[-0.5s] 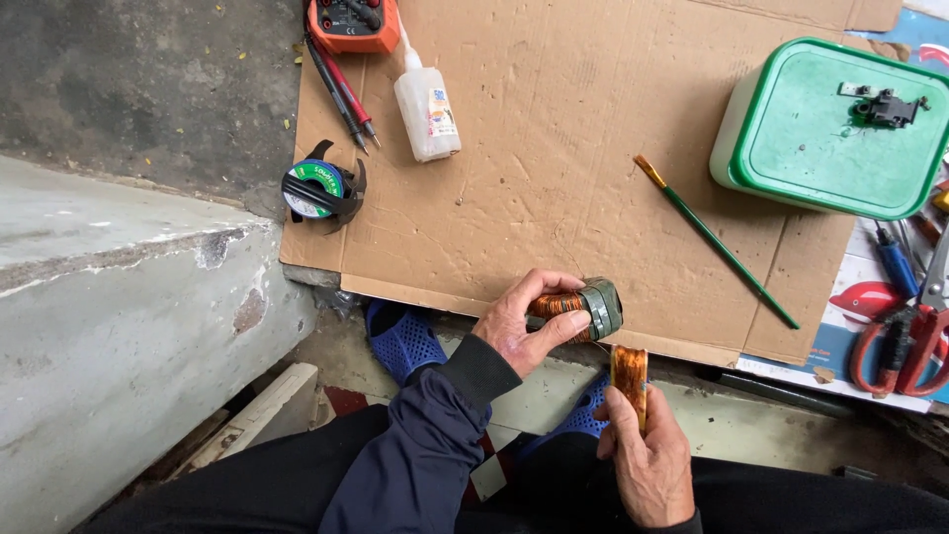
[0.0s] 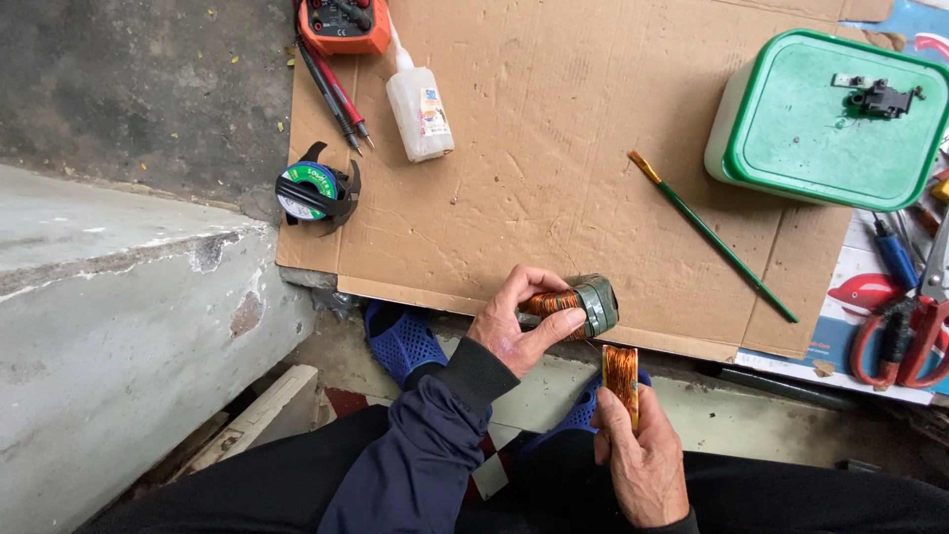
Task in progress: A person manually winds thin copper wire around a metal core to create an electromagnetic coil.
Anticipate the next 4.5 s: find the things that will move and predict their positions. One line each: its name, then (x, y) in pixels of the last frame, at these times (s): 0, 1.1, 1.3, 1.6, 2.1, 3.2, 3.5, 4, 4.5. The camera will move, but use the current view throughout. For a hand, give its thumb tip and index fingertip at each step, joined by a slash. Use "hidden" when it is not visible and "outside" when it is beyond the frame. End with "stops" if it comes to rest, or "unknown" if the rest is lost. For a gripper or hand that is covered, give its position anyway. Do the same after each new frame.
flat shuttle of copper wire: (620, 386) (624, 393) (628, 405) (677, 415) (687, 392) (653, 419) (657, 362) (614, 343) (623, 321)
left hand: (573, 322)/(558, 292) (571, 322)/(558, 294) (574, 317)/(563, 289) (585, 306)/(569, 269) (581, 347)/(577, 275) (574, 329)/(568, 278) (570, 328)/(571, 277) (568, 322)/(574, 273) (567, 321)/(576, 273)
right hand: (606, 399)/(600, 403) (607, 409)/(599, 415) (613, 420)/(603, 406) (679, 415)/(645, 401) (708, 378)/(666, 394) (641, 393)/(614, 403) (611, 361)/(619, 381) (572, 345)/(585, 367) (586, 320)/(594, 317)

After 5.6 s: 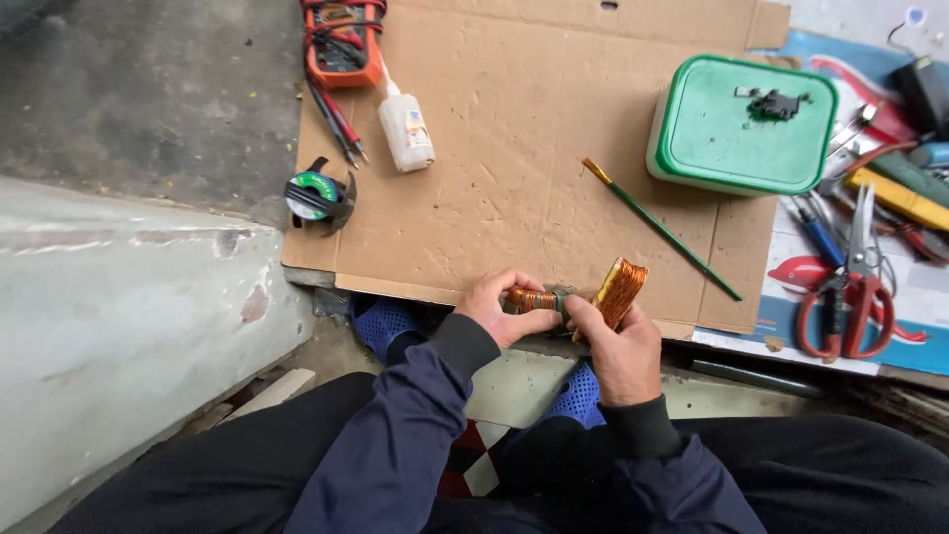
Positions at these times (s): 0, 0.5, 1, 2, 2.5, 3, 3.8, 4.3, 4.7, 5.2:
green toroidal core with copper winding: (540, 303) (546, 306) (544, 308) (555, 314) (558, 285) (560, 287) (560, 290) (564, 296) (567, 293) (575, 290)
flat shuttle of copper wire: (614, 298) (610, 288) (608, 290) (631, 335) (622, 337) (606, 328) (611, 317) (651, 350) (588, 314) (571, 259)
left hand: (558, 324)/(540, 296) (563, 323)/(547, 299) (564, 323)/(548, 299) (561, 347)/(551, 318) (568, 316)/(556, 301) (569, 320)/(557, 303) stops
right hand: (565, 301)/(577, 302) (558, 295)/(583, 281) (567, 289)/(590, 283) (598, 332)/(603, 321) (588, 325)/(604, 330) (574, 321)/(585, 314) (588, 305)/(596, 310) (609, 349)/(630, 343) (549, 329)/(582, 307) (534, 277)/(568, 260)

